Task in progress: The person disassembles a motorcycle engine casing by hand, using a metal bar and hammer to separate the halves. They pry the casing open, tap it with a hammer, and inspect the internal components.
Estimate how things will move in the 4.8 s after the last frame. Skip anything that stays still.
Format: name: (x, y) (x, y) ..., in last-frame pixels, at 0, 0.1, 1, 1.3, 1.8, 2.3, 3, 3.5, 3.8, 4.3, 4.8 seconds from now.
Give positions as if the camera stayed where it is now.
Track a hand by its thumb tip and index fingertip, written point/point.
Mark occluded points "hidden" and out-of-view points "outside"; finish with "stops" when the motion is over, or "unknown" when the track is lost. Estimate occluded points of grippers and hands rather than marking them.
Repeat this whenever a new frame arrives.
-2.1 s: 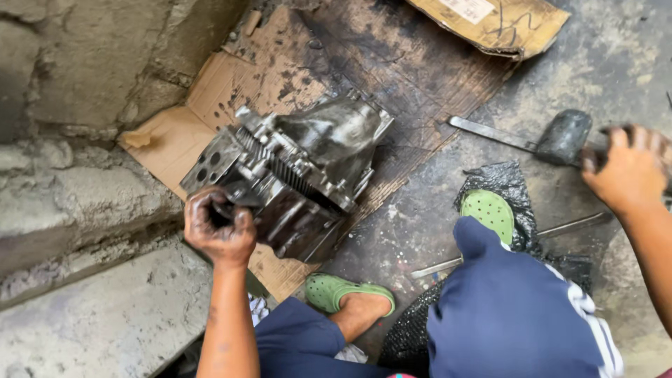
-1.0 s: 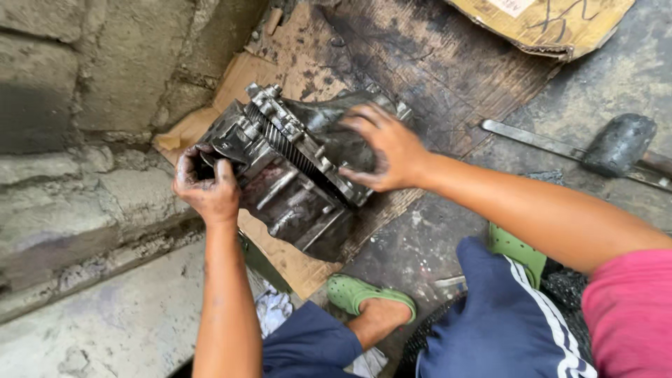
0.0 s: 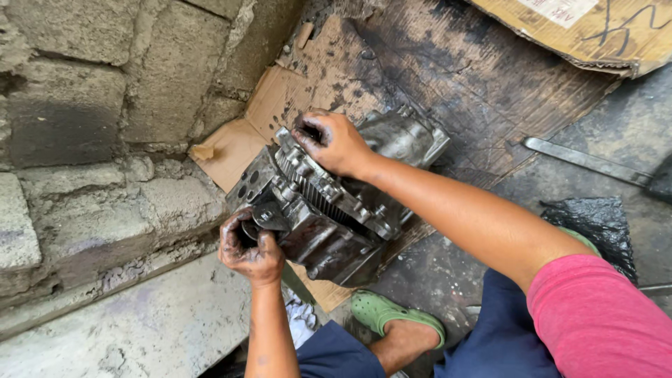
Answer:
left hand: (260, 229)/(246, 216) (262, 234)/(248, 219) (257, 220)/(246, 206) (257, 204)/(247, 191) (254, 205)/(243, 191) (259, 196)/(247, 183) (256, 193)/(243, 180) (256, 183)/(242, 171) (255, 177)/(241, 165) (255, 182)/(241, 170) (260, 186)/(244, 176)
right hand: (299, 138)/(304, 117) (298, 141)/(301, 122) (299, 131)/(302, 120) (300, 118)/(305, 103) (299, 119)/(305, 106) (300, 110)/(306, 104) (296, 113)/(304, 108) (313, 154)/(298, 97) (314, 160)/(303, 104) (320, 158)/(310, 96) (321, 164)/(303, 107)

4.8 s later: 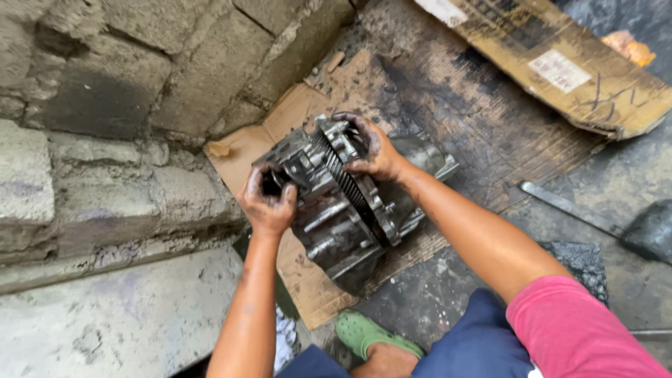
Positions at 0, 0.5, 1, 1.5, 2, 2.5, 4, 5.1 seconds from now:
left hand: (289, 183)/(276, 171) (290, 189)/(277, 177) (286, 177)/(275, 165) (290, 178)/(277, 161) (290, 172)/(281, 161) (308, 167)/(288, 155) (322, 166)/(295, 151) (346, 152)/(318, 136)
right hand: (348, 174)/(339, 122) (345, 173)/(336, 121) (344, 165)/(335, 116) (346, 160)/(342, 112) (347, 157)/(345, 110) (339, 115)/(340, 102) (326, 119)/(344, 108) (364, 90)/(383, 76)

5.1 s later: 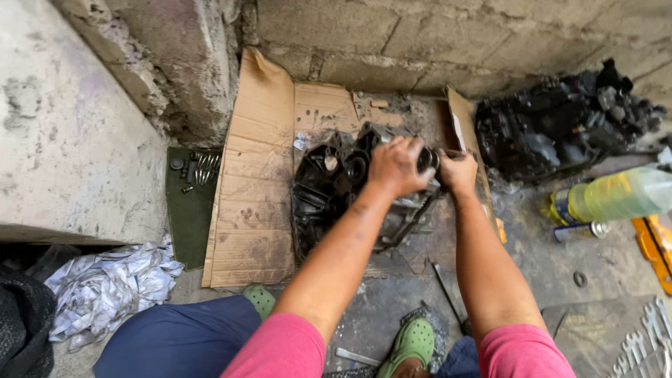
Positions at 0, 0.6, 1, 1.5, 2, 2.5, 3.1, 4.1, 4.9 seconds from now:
metal engine casing: (362, 194) (359, 204) (358, 202) (360, 197) (366, 195) (372, 195) (376, 198) (378, 200) (381, 207)
left hand: (430, 175)/(416, 149) (437, 179)/(429, 165) (436, 172)/(428, 154) (435, 182)/(425, 156) (428, 179)/(417, 147) (422, 175)/(414, 143) (418, 164)/(409, 137) (403, 159)/(397, 127) (400, 164)/(397, 132)
right hand: (436, 149)/(445, 152) (445, 156)/(448, 157) (447, 152)/(450, 153) (440, 155)/(447, 157) (434, 154)/(438, 154) (430, 153)/(435, 152) (432, 173)/(431, 173) (433, 167)/(429, 175) (434, 167)/(438, 172)

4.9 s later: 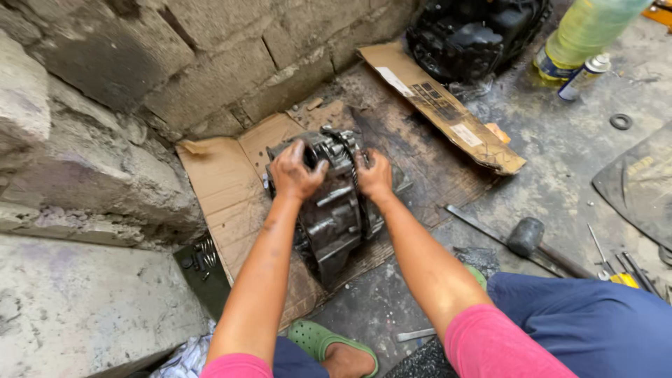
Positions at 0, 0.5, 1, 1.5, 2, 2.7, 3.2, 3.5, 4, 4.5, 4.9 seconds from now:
metal engine casing: (334, 205) (332, 200) (333, 200) (322, 201) (322, 202) (324, 200) (326, 194) (324, 201) (326, 201) (325, 196) (324, 194)
left hand: (323, 162)/(301, 139) (324, 158)/(305, 143) (325, 171)/(306, 149) (334, 162)/(314, 136) (346, 166)/(321, 138) (342, 157)/(321, 134) (340, 145)/(316, 119) (347, 164)/(323, 134) (350, 174)/(329, 147) (344, 140)/(315, 116) (342, 146)/(313, 124)
right hand: (352, 143)/(365, 143) (355, 147)/(362, 151) (359, 156)/(367, 159) (365, 150)/(367, 150) (371, 146)/(376, 145) (361, 138)/(365, 142) (360, 131)/(369, 134) (367, 141)/(363, 140) (372, 152)/(371, 153) (364, 134)/(365, 137) (361, 131)/(380, 123)

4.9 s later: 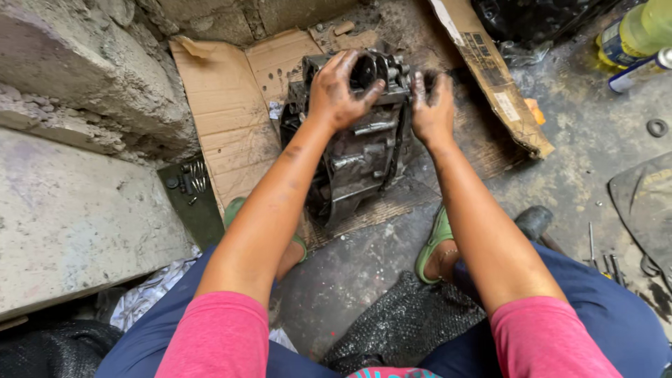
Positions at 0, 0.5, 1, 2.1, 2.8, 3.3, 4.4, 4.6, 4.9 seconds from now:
metal engine casing: (349, 136) (338, 140) (353, 144) (415, 101) (453, 105) (471, 110) (456, 120) (459, 117) (458, 114)
left hand: (388, 82)/(357, 44) (279, 169)/(263, 183) (301, 180)/(307, 190) (328, 116)/(309, 134) (364, 98)/(344, 102) (385, 92)/(361, 87) (382, 84)/(359, 78) (378, 98)/(359, 92) (381, 92)/(363, 90)
right hand: (413, 68)/(435, 63) (340, 110)/(370, 76) (330, 130)/(342, 77) (522, 40)/(544, 35) (593, 76)/(597, 93) (610, 100)/(605, 109) (588, 108)/(587, 122) (590, 117)/(598, 133) (583, 126)/(578, 146)

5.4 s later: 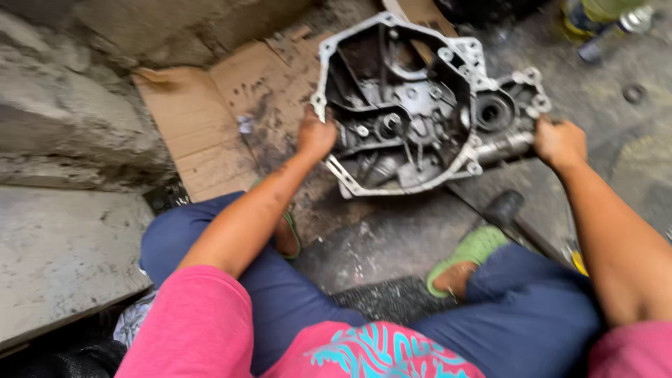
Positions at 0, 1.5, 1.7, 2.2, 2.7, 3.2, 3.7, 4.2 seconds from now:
metal engine casing: (418, 113) (403, 110) (405, 104) (386, 103) (381, 103) (367, 104) (346, 110) (346, 122)
left hand: (332, 106)/(314, 105) (318, 102)/(310, 100) (317, 94)/(308, 97) (302, 104)/(289, 108) (296, 106)/(289, 106) (286, 107)/(276, 115) (263, 130)/(256, 133) (265, 151)/(263, 158)
right hand: (541, 114)/(544, 128) (533, 117)/(536, 133) (526, 133)/(528, 147) (517, 115)/(520, 129) (508, 118)/(516, 131) (494, 107)/(499, 125) (467, 92)/(479, 101) (461, 86)/(467, 99)

